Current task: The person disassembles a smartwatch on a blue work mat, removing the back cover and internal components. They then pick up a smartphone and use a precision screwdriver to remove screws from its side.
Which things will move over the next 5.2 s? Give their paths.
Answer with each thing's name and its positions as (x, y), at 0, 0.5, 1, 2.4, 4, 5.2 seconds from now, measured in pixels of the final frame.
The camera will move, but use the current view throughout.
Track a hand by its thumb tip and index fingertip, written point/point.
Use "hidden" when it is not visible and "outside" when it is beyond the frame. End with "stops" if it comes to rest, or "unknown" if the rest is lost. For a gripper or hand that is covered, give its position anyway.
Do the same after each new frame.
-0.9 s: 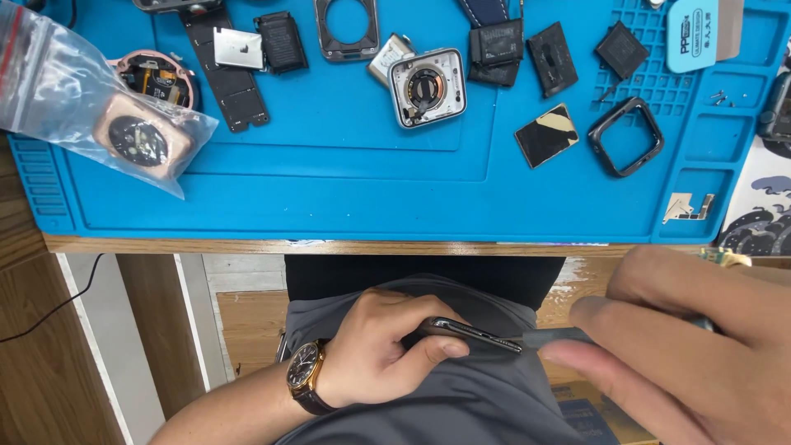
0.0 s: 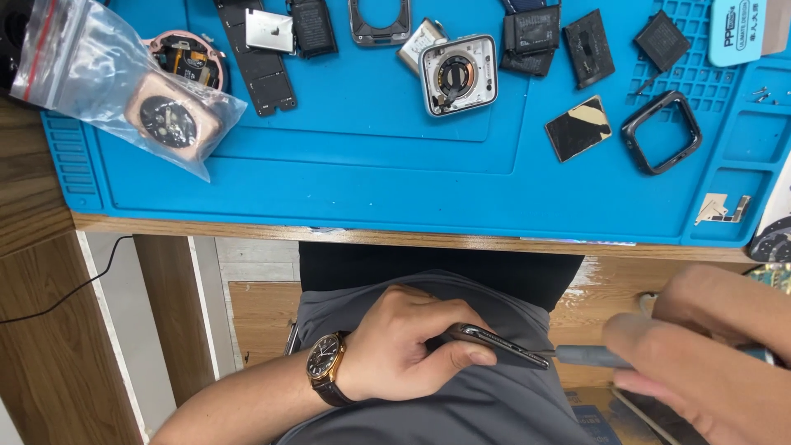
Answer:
black smartphone: (494, 347) (492, 327) (485, 320) (487, 320) (530, 343) (528, 376)
gray precision screwdriver: (603, 357) (643, 321) (668, 287) (575, 349) hidden (686, 400)
left hand: (486, 350)/(485, 343) (484, 327)/(470, 325) (480, 320)/(446, 324) (494, 322)/(477, 322) (532, 317)/(541, 296) (519, 389)/(538, 357)
right hand: (605, 368)/(614, 342) (660, 333)/(654, 282) (679, 297)/(688, 280) (534, 332)/(534, 320) outside (718, 386)/(638, 377)

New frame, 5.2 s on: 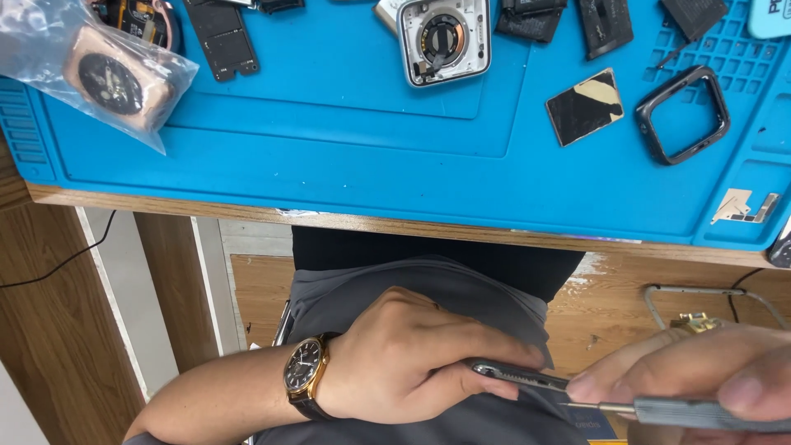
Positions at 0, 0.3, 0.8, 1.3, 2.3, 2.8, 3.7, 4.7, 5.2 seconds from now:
black smartphone: (519, 377) (517, 394) (517, 393) (517, 388) (510, 344) (501, 344) (502, 349) stops
gray precision screwdriver: (692, 413) (667, 436) (654, 429) (652, 424) (654, 291) (613, 269) (627, 284) (638, 291) (637, 292)
left hand: (508, 391)/(533, 357) (497, 389)/(530, 368) (494, 393)/(529, 368) (498, 392)/(529, 366) (502, 340)/(514, 324) (494, 340)/(502, 323) (497, 350)/(502, 342) stops
right hand: (731, 401)/(641, 384) (694, 407)/(586, 409) (709, 432)/(645, 406) (686, 404)/(598, 391) (573, 291)/(573, 288) (532, 294)/(698, 194) (535, 308)/(539, 296) (555, 342)/(532, 334) (557, 341)/(527, 317)

